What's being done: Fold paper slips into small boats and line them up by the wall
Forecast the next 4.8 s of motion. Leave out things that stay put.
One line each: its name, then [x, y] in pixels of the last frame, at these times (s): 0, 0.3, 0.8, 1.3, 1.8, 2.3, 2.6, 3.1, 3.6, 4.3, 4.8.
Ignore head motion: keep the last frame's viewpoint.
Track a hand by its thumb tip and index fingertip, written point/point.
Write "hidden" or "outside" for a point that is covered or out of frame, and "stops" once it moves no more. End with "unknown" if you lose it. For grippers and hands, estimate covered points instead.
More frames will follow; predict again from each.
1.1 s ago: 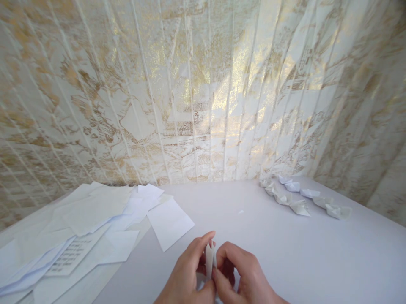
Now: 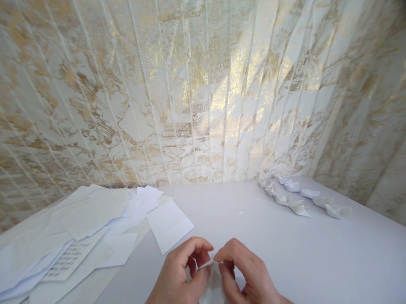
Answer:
folded white paper slip with writing: [213, 277] [211, 280] [211, 279] [211, 279] [208, 268] [219, 258] [215, 264] [213, 272] [213, 277] [215, 274] [213, 285]
left hand: [207, 266]/[212, 256] [207, 265]/[206, 272] [203, 263]/[206, 269] [205, 264]/[211, 275] [198, 257]/[202, 266] [212, 273]/[208, 254] [216, 288]/[216, 263] [204, 274]/[211, 263] [212, 263]/[206, 268] [219, 275]/[206, 269] [205, 270]/[213, 282]
right hand: [226, 267]/[216, 271] [229, 268]/[217, 274] [225, 267]/[210, 275] [224, 265]/[222, 274] [222, 267]/[212, 243] [235, 260]/[226, 233] [231, 263]/[226, 261] [220, 261]/[224, 268] [221, 267]/[222, 268] [221, 266]/[220, 277] [225, 272]/[223, 290]

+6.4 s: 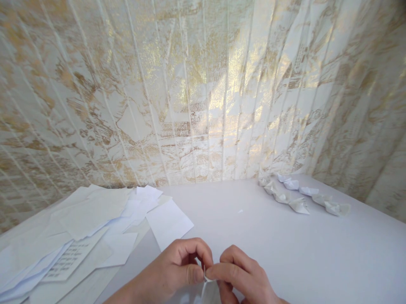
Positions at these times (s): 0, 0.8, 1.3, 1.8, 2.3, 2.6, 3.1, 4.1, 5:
folded white paper slip with writing: [209, 288] [206, 291] [211, 278] [209, 283] [207, 275] [217, 272] [208, 250] [209, 255] [207, 262]
left hand: [208, 271]/[209, 275] [210, 272]/[201, 277] [206, 267]/[206, 271] [204, 263]/[210, 279] [200, 263]/[204, 265] [203, 286]/[221, 265] [196, 254]/[205, 267] [207, 259]/[192, 276] [212, 254]/[214, 256]
right hand: [219, 291]/[205, 284] [220, 285]/[208, 295] [222, 274]/[216, 268] [229, 272]/[215, 267] [223, 264]/[218, 271] [217, 248]/[222, 255] [219, 271]/[215, 267] [219, 260]/[222, 273] [219, 257]/[227, 273]

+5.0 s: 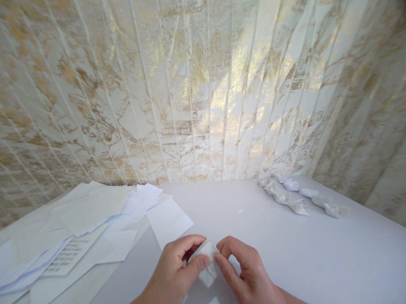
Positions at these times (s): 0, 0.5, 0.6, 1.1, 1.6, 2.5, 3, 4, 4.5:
left hand: [211, 253]/[213, 255] [209, 249]/[211, 261] [209, 250]/[212, 261] [202, 247]/[197, 266] [198, 243]/[194, 261] [207, 261]/[204, 275] [208, 259]/[201, 266] [204, 245]/[189, 259] [219, 261]/[214, 260]
right hand: [219, 255]/[226, 271] [218, 257]/[224, 273] [218, 257]/[224, 273] [215, 261]/[221, 266] [223, 258]/[221, 255] [216, 257]/[223, 272] [220, 254]/[226, 271] [218, 249]/[228, 264] [216, 247]/[225, 263]

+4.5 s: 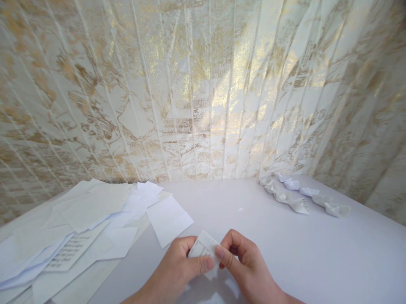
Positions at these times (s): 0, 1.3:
left hand: [219, 259]/[215, 258] [209, 256]/[209, 254]

